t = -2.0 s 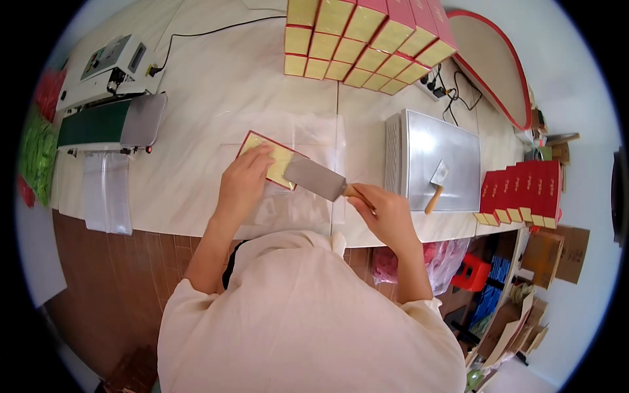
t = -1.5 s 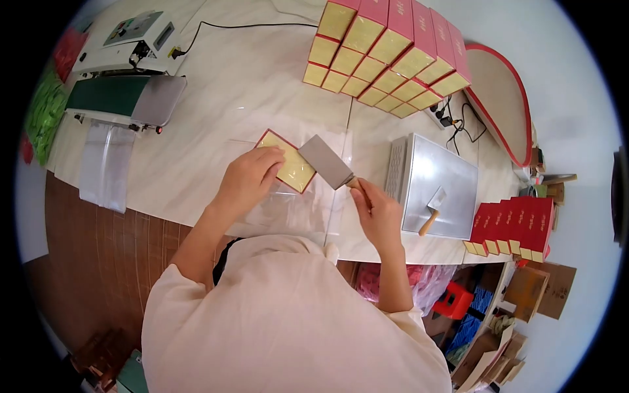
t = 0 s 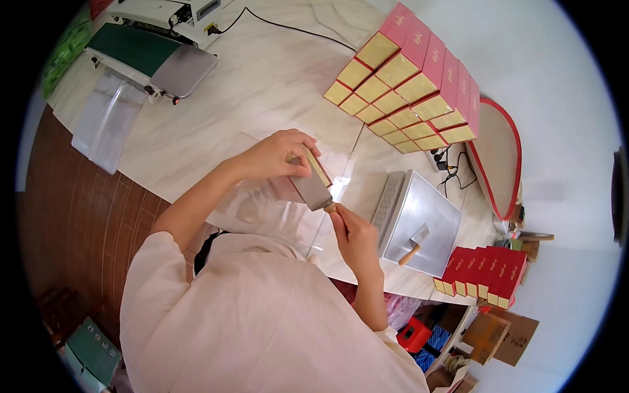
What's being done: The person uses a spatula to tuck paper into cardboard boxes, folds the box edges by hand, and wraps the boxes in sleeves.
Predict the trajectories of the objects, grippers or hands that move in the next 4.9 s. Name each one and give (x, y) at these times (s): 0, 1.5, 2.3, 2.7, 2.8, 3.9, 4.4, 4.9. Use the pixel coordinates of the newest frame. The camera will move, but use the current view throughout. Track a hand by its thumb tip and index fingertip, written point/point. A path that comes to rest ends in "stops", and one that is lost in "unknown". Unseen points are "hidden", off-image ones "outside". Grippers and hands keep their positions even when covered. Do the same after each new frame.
metal spatula with wooden handle: (316, 192) (325, 202) (312, 179) (309, 172) (311, 176) (311, 174) (415, 218) (412, 223)
left hand: (306, 177)/(301, 173) (277, 124)/(304, 130) (270, 122)/(302, 131) (271, 122)/(299, 132) (269, 122)/(296, 132) (272, 121)/(296, 130) (285, 123)/(302, 127) (309, 172)/(310, 131)
right hand: (332, 214)/(332, 206) (343, 229)/(346, 221) (331, 205)/(333, 199) (327, 199)/(330, 191) (328, 204)/(331, 196) (329, 200)/(333, 196) (414, 228)/(412, 230) (348, 212)/(374, 199)

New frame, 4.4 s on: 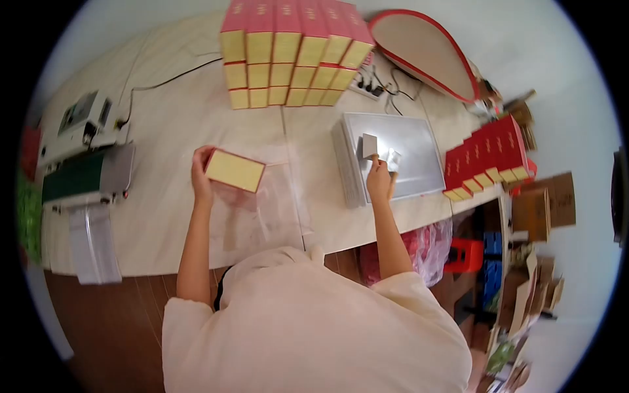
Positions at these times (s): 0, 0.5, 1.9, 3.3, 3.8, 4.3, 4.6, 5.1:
red and gold cardboard box: (234, 176) (241, 175) outside stops
red and gold cardboard box: (509, 147) (509, 147) (509, 147) (509, 147) (514, 152) (510, 154) (471, 180) (366, 173)
left hand: (196, 153)/(212, 147) (227, 177)/(218, 145) (167, 233)/(155, 226) (166, 227)/(157, 225) (219, 182)/(202, 177) (453, 158)/(441, 142) (475, 172)/(467, 176) (394, 189)/(390, 169)
right hand: (374, 159)/(376, 163) (303, 186)/(317, 159) outside (466, 186)/(490, 181) (508, 169)/(524, 189) (509, 172)/(528, 183) (472, 214)/(503, 208) (455, 178)/(429, 165)

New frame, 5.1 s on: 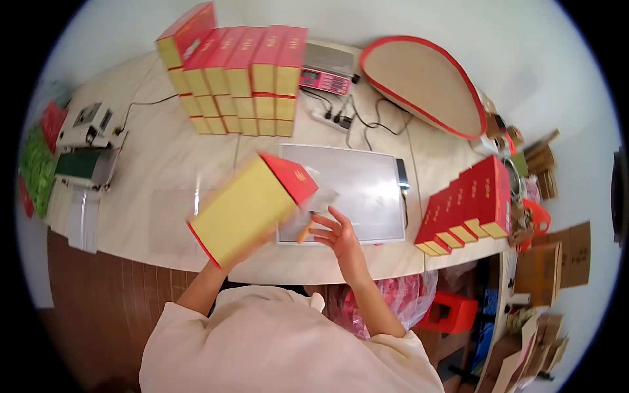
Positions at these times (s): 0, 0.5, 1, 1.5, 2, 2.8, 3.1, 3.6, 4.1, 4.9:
red and gold cardboard box: (254, 208) (204, 225) (189, 206) (190, 205) (186, 204) (182, 198) stops
clear plastic wrapping sheet: (187, 221) (187, 221) (187, 221) (187, 221) (177, 219) (175, 221) (169, 217) (163, 214) (163, 206) (174, 199)
left hand: (271, 229)/(264, 207) (170, 233)/(166, 215) (167, 219)/(158, 201) (170, 218)/(162, 201) (166, 213)/(156, 195) (155, 222)/(145, 206) (154, 215)/(153, 200) (156, 206)/(155, 191) (158, 169)/(159, 154) (180, 183)/(174, 170)
right hand: (345, 229)/(328, 208) (192, 218)/(201, 208) (169, 215)/(180, 190) (172, 213)/(179, 188) (169, 213)/(177, 189) (166, 212)/(168, 191) (150, 249)/(147, 220) (156, 238)/(150, 219) (159, 241)/(162, 244) (170, 209)/(183, 191)

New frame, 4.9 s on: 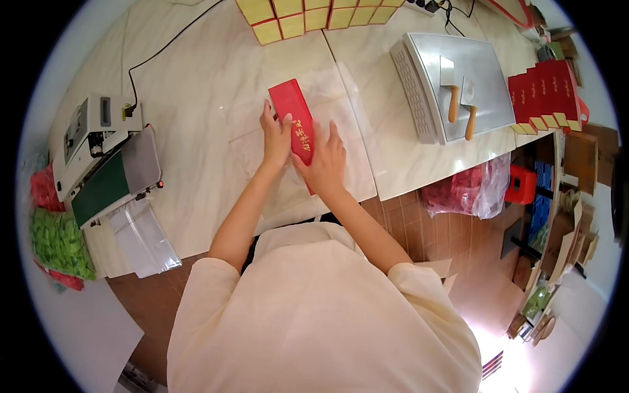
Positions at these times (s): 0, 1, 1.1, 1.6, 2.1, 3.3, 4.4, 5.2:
red and gold cardboard box: (299, 133) (333, 90) (303, 99) (325, 164) (330, 160) (322, 149) stops
clear plastic wrapping sheet: (290, 138) (318, 92) (287, 101) (317, 148) (314, 129) (329, 143) (331, 149) (327, 150)
left hand: (292, 113)/(264, 100) (256, 176)/(267, 170) (247, 174)/(262, 168) (230, 162)/(243, 160) (274, 115)/(275, 120) (302, 142)/(307, 134) (303, 160)/(308, 145) (262, 158)/(263, 153)
right hand: (299, 153)/(318, 120) (343, 108)/(344, 64) (337, 130)/(318, 88) (342, 170)/(314, 167) (340, 170)/(320, 162) (335, 160)/(313, 144) (383, 126)/(384, 124) (347, 157)/(328, 140)

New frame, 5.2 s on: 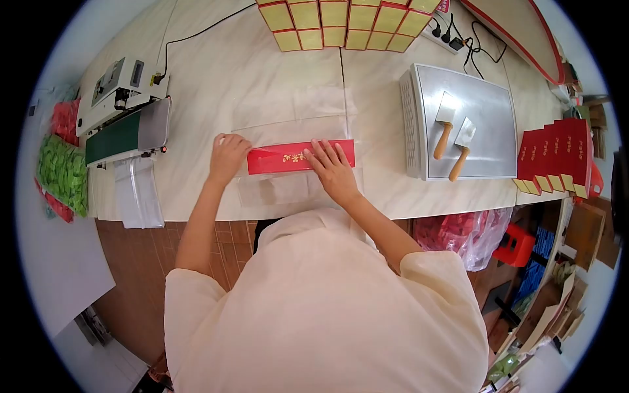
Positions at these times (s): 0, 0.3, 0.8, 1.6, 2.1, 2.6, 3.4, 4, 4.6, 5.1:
left hand: (247, 150)/(250, 146) (215, 153)/(212, 151) (252, 153)/(252, 142) (288, 174)/(288, 149) (286, 174)/(288, 150) (286, 173)/(288, 152) (287, 181)/(285, 159) (281, 178)/(277, 172) (282, 179)/(277, 175) (282, 172)/(276, 169)
right hand: (323, 168)/(307, 149) (322, 170)/(307, 151) (323, 170)/(306, 152) (323, 170)/(305, 153) (340, 165)/(362, 149) (354, 145)/(353, 150) (353, 179)/(357, 174) (334, 174)/(342, 152) (337, 178)/(337, 171) (347, 171)/(354, 162)

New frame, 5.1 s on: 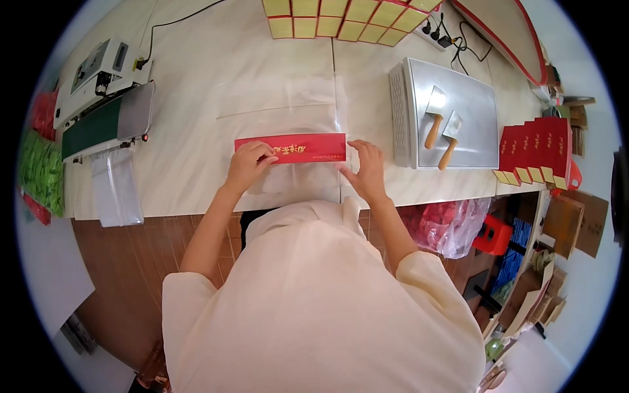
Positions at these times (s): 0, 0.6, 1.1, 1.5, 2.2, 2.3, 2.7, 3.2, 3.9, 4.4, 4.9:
left hand: (276, 159)/(269, 156) (276, 157)/(270, 154) (268, 162)/(261, 158) (232, 164)/(225, 159) (247, 164)/(244, 153) (247, 164)/(244, 153) (246, 163)/(244, 152) (246, 164)/(242, 159) (244, 156)/(237, 155) stops
right hand: (344, 159)/(352, 149) (323, 157)/(328, 139) (312, 153)/(315, 149) (311, 151)/(314, 148) (333, 161)/(339, 158) (335, 159)/(341, 158) (335, 158)/(340, 157) (336, 158)/(339, 157) (335, 155)/(341, 155) (336, 154)/(340, 153) (341, 153)/(345, 152)

